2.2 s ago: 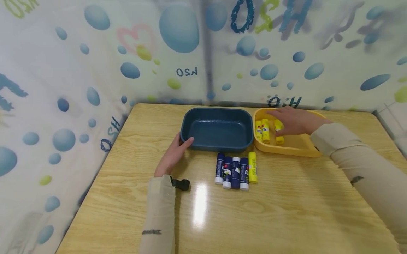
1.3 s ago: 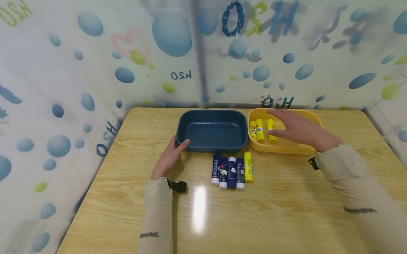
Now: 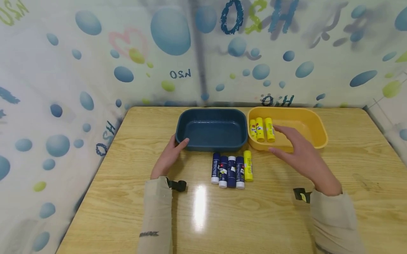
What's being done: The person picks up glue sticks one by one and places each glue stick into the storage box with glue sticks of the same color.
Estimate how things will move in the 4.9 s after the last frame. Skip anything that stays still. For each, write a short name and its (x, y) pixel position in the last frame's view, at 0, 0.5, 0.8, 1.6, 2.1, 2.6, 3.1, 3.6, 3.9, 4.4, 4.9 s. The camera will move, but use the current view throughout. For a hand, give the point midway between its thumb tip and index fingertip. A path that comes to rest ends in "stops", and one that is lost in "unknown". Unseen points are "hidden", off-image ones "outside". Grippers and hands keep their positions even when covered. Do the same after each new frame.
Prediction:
yellow glue stick: (248, 166) (248, 166) (248, 166) (248, 166) (248, 166) (249, 166) (249, 166) (250, 166) (249, 167) (252, 166) (256, 161)
right hand: (267, 138) (263, 146) (252, 155) (242, 170) stops

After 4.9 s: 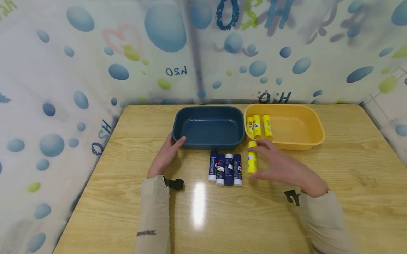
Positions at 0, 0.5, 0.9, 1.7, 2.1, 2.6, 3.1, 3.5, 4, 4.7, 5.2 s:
yellow glue stick: (252, 158) (272, 146) (282, 143) (288, 128) (288, 120) (286, 116) (278, 121) (277, 124) (276, 126) (277, 127) (280, 127)
right hand: (245, 163) (265, 152) (275, 150) (282, 135) (283, 128) (279, 123) (272, 126) stops

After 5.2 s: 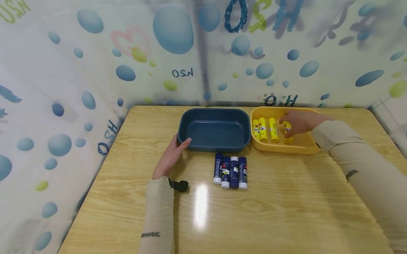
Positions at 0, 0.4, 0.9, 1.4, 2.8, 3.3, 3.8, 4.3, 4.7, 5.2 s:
yellow glue stick: (287, 131) (297, 132) stops
right hand: (279, 132) (280, 128) (279, 126) (274, 125) (268, 137) (278, 137) (320, 129) (339, 135) (332, 138) (323, 135)

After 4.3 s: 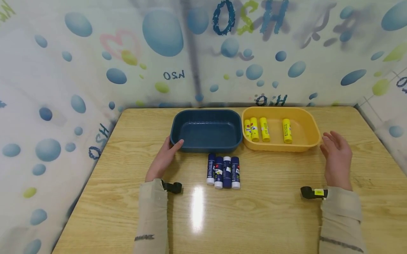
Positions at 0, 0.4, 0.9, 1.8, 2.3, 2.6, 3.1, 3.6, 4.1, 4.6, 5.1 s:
left hand: (174, 136) (173, 137) (173, 137) (174, 136) (168, 130) (167, 126) (207, 152) (208, 160) (210, 160) stops
right hand: (326, 133) (320, 135) (312, 133) stops

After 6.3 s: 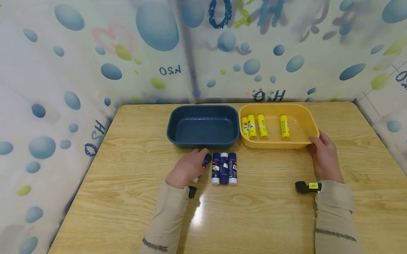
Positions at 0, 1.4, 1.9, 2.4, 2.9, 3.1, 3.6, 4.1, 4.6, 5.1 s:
dark blue glue stick: (202, 167) (197, 144) (199, 130) (207, 119) (211, 119) (217, 121) (221, 126) (223, 128) (225, 130) (229, 131)
left hand: (204, 161) (199, 136) (202, 121) (209, 110) (213, 111) (217, 112) (221, 118) (223, 119) (227, 122) (229, 125)

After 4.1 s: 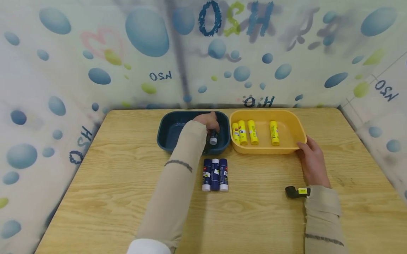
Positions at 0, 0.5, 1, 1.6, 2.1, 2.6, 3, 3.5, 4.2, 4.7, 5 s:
left hand: (214, 125) (218, 128) (220, 131) (220, 125) (220, 130) (217, 144) (203, 146) (203, 163) (207, 165) stops

